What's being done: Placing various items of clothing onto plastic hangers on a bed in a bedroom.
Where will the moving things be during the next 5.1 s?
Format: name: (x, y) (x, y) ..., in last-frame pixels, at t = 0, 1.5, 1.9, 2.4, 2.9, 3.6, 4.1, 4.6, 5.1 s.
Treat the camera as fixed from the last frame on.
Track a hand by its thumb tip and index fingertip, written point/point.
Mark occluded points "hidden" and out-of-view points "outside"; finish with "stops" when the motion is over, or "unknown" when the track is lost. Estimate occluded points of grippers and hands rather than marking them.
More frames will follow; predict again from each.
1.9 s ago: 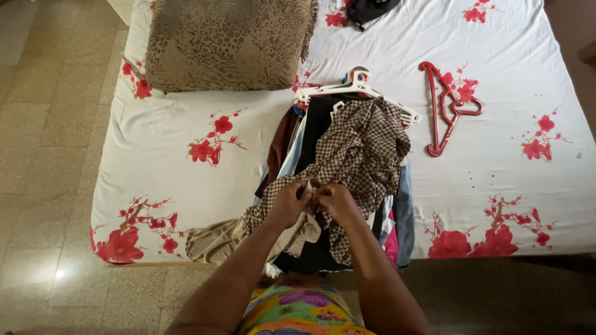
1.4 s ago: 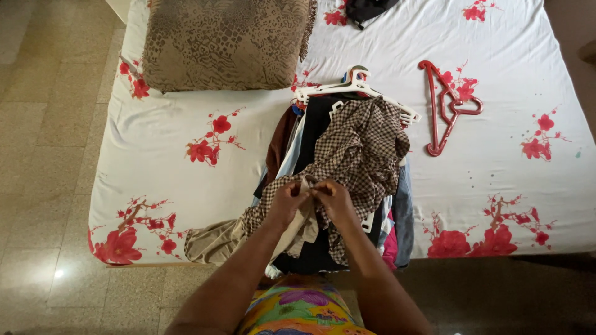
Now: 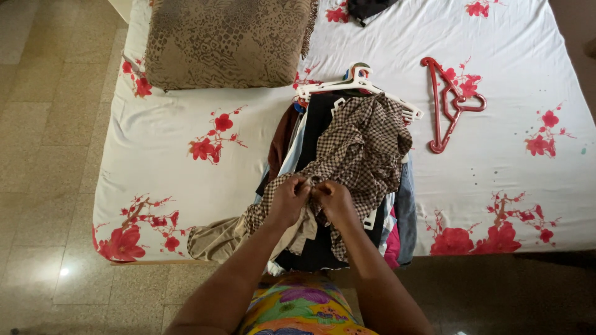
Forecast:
brown checkered garment: (345, 171) (345, 170) (346, 168) (346, 169) (346, 170) (345, 167) (350, 161) (351, 159) (349, 156)
left hand: (308, 186)/(306, 183) (310, 184)/(307, 180) (310, 185)/(307, 178) (312, 185)/(308, 177) (311, 189)/(310, 181) (307, 182)/(305, 173) (314, 173)/(311, 168) (311, 175)/(307, 170) (308, 177)/(307, 173)
right hand: (315, 190)/(315, 194) (317, 187)/(315, 191) (318, 186)/(317, 189) (320, 184)/(317, 186) (318, 184)/(314, 188) (317, 188)/(312, 181) (322, 182)/(316, 178) (320, 177)/(318, 171) (322, 177)/(317, 168)

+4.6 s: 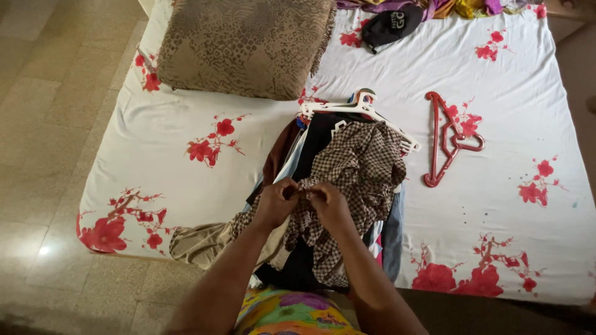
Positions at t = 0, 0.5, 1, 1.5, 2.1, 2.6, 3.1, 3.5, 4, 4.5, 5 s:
brown checkered garment: (341, 184) (339, 181) (341, 184) (338, 181) (330, 188) (327, 198) (329, 198) (325, 196) (334, 198) (335, 205) (333, 205)
left hand: (299, 195)/(296, 188) (296, 196)/(296, 192) (301, 193)/(303, 187) (303, 187)/(306, 186) (317, 195)/(317, 189) (320, 200)/(315, 189) (295, 216)/(293, 199) (262, 209)/(260, 189) (274, 220)/(276, 204) (287, 235)/(286, 217) (268, 235)/(262, 234)
right hand: (308, 198)/(307, 191) (310, 198)/(306, 188) (316, 200)/(314, 185) (322, 203)/(319, 183) (330, 195)/(323, 184) (332, 189)/(329, 182) (360, 177)/(356, 171) (431, 150)/(428, 140) (410, 145)/(408, 142) (400, 166)/(399, 159) (403, 158)/(403, 153)

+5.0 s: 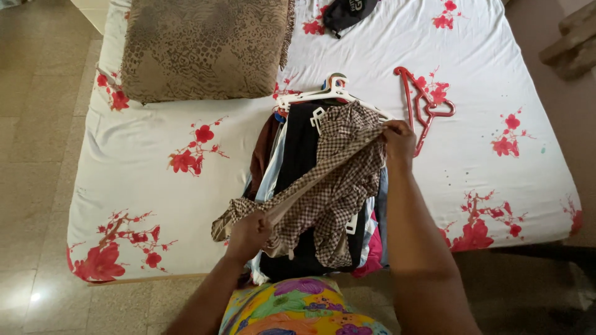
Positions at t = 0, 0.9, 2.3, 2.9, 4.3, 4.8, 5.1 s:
left hand: (269, 227)/(262, 227) (314, 180)/(311, 173) (330, 160)/(330, 165) (326, 162)/(325, 163) (321, 177)/(318, 177) stops
right hand: (385, 129)/(384, 123) (343, 165)/(343, 160) (337, 165)/(336, 169) (340, 165)/(337, 169) (330, 177)/(329, 181) stops

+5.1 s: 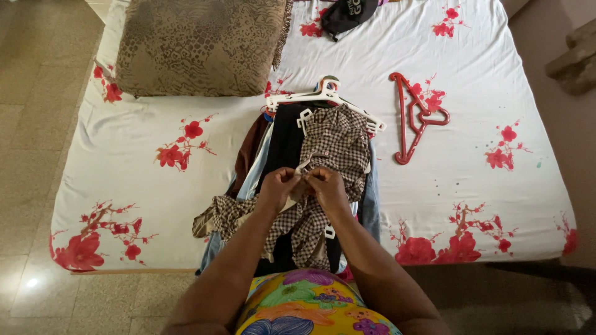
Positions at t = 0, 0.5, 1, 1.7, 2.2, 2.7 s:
left hand: (298, 176)/(299, 178) (294, 170)/(298, 175) (297, 171)/(298, 171) (298, 172)/(295, 168) (293, 169)/(290, 166) (292, 176)/(291, 170)
right hand: (307, 175)/(305, 178) (304, 175)/(304, 176) (306, 174)/(305, 174) (308, 173)/(304, 171) (306, 173)/(298, 168) (301, 180)/(296, 173)

